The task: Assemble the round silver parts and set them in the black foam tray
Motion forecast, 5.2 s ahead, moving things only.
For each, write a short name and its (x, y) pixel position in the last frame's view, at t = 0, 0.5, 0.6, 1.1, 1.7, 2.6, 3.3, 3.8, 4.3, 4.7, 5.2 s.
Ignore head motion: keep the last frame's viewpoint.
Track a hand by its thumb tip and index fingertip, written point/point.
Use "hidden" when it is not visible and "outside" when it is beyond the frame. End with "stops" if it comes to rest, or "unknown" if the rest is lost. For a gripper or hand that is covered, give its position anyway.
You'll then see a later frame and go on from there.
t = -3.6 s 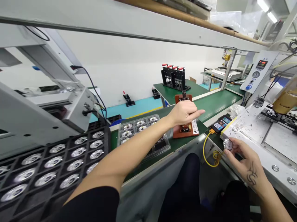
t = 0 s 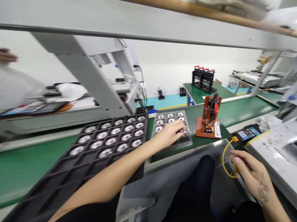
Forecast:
round silver watch case: (184, 131) (257, 157) (267, 161) outside outside outside outside stops
round silver watch case: hidden outside outside outside outside outside (276, 202) (283, 213) (280, 217) (285, 208) (279, 204)
left hand: (183, 132)/(184, 133) (257, 155)/(260, 159) (267, 159)/(274, 165) outside outside (290, 157)/outside (263, 207)/(273, 204) (270, 217)/(283, 214) (268, 221)/outside (272, 213)/(283, 211) (266, 208)/(277, 206)
right hand: (233, 160)/(230, 153) (252, 163)/(253, 151) (263, 167)/(265, 155) outside outside outside outside outside/(288, 208) outside/(281, 211) outside outside

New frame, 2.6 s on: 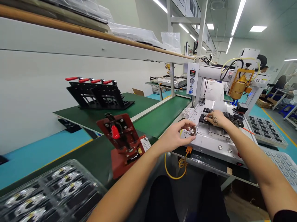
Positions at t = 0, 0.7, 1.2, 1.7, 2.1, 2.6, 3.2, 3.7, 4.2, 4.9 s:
round silver watch case: (207, 118) (209, 109) stops
round silver watch case: (193, 131) (207, 169) (211, 172) (212, 175) (212, 167) (208, 168) (206, 165) (196, 166) (194, 168) (194, 169)
small round silver disc: hidden hidden hidden hidden hidden (225, 170) (218, 169) (211, 172) (206, 173) (205, 175)
left hand: (194, 138)/(195, 127) (207, 177)/(209, 169) (211, 180)/(214, 170) (212, 184)/(216, 176) (211, 176)/(214, 168) (208, 177)/(211, 169) (209, 175)/(207, 165) (197, 168)/(200, 164) (196, 171)/(200, 165) (197, 171)/(201, 165)
right hand: (205, 118)/(206, 118) (248, 160)/(253, 162) (220, 165)/(215, 162) (219, 173)/(214, 168) (222, 185)/(218, 183) (224, 171)/(223, 171) (217, 166)/(218, 167) (212, 168)/(215, 176) (208, 169)/(210, 177) (207, 171)/(209, 178)

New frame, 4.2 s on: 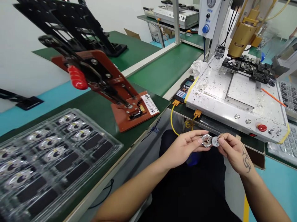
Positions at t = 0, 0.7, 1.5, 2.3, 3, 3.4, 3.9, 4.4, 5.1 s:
round silver watch case: (207, 141) (207, 142) (208, 142) (209, 142) (208, 142) (207, 137) (202, 139) (196, 140) (160, 120)
small round silver disc: (215, 141) (215, 144) (208, 144) (209, 143) (208, 142) (207, 136) (202, 138) (197, 138) (173, 114)
red-handled toggle press lever: (77, 78) (77, 78) (77, 78) (77, 78) (77, 78) (77, 78) (77, 78) (77, 78) (14, 23)
left hand: (206, 140)/(210, 133) (207, 141)/(211, 133) (209, 143)/(213, 135) (210, 144)/(214, 135) (208, 146)/(211, 136) (207, 143)/(205, 127) (205, 142)/(205, 138) (199, 138)/(200, 138) outside/(43, 42)
right hand: (219, 139)/(219, 145) (218, 141)/(219, 147) (213, 141)/(214, 146) (212, 141)/(215, 146) (211, 142)/(216, 146) (209, 138)/(210, 139) (205, 139)/(205, 138) (199, 145)/(196, 130) (173, 120)/(169, 106)

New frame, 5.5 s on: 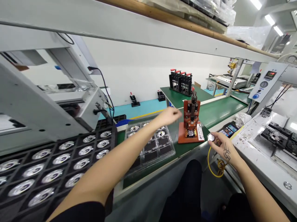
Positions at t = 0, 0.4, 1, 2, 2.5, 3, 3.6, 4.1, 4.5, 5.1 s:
round silver watch case: (191, 133) (191, 132) (158, 125) (122, 130) outside (44, 185) outside hidden hidden hidden
round silver watch case: (211, 138) (200, 131) (191, 132) stops
round silver watch case: (161, 134) (161, 134) (161, 134) (161, 134) (161, 134) (161, 134) (162, 134) (203, 143) (254, 160) outside
small round silver disc: (211, 138) (200, 131) hidden hidden hidden hidden hidden hidden hidden hidden
red-handled toggle press lever: (193, 89) (193, 89) (193, 89) (195, 87) (194, 110) (196, 112) stops
left hand: (183, 113)/(183, 115) (194, 136)/(194, 133) (160, 132)/(159, 125) (126, 132)/(125, 124) outside (67, 176)/(69, 177) (165, 135)/(159, 137) (200, 140)/(202, 143) (252, 163)/(253, 164) (274, 137)/(277, 128)
right hand: (209, 140)/(209, 134) (199, 135)/(199, 130) (191, 135)/(188, 129) (205, 73)/(195, 79) (195, 124)/(188, 113) (215, 155)/(212, 141) (223, 185)/(219, 179) (229, 169)/(224, 164) (247, 165)/(247, 154) outside

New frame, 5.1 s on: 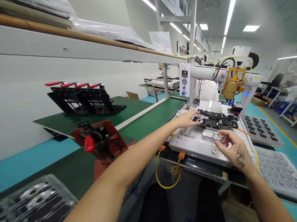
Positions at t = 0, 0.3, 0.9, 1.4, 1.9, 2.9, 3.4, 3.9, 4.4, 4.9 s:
round silver watch case: (200, 121) (198, 119) (188, 118) (176, 133) (189, 163) (205, 180) (203, 182) (198, 173) (206, 175) (195, 182)
round silver watch case: (217, 136) (230, 138) (201, 120) (199, 120) (203, 110) stops
small round silver disc: hidden hidden hidden hidden hidden hidden hidden hidden (223, 173) (209, 176)
left hand: (199, 123)/(200, 115) (199, 124)/(200, 121) (192, 123)/(192, 115) (179, 139)/(179, 131) (190, 169)/(189, 158) (205, 187)/(208, 176) (203, 192)/(206, 182) (199, 181)/(201, 172) (205, 180)/(207, 173) (198, 191)/(196, 176)
right hand: (217, 140)/(218, 133) (229, 143)/(231, 134) (200, 123)/(201, 120) (198, 121)/(200, 121) (252, 153)/(258, 155) (211, 172)/(207, 168) (213, 186)/(208, 183) (216, 182)/(213, 182) (223, 172)/(222, 171) (207, 173)/(210, 176)

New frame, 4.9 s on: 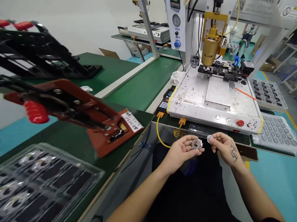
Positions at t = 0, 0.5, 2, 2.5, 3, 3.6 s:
round silver watch case: (197, 144) (194, 149) (191, 151) (192, 151) (188, 145) (179, 145)
small round silver disc: (210, 139) (205, 146) (193, 152) (192, 152) (188, 146) (179, 145)
left hand: (200, 152)/(197, 139) (191, 149)/(195, 140) (190, 151)/(196, 142) (193, 154)/(196, 143) (187, 150)/(186, 133) (180, 147)/(178, 146)
right hand: (209, 137)/(211, 139) (206, 142)/(209, 148) (195, 149)/(198, 153) (194, 149)/(198, 153) (190, 146)/(190, 145) (181, 146)/(184, 142)

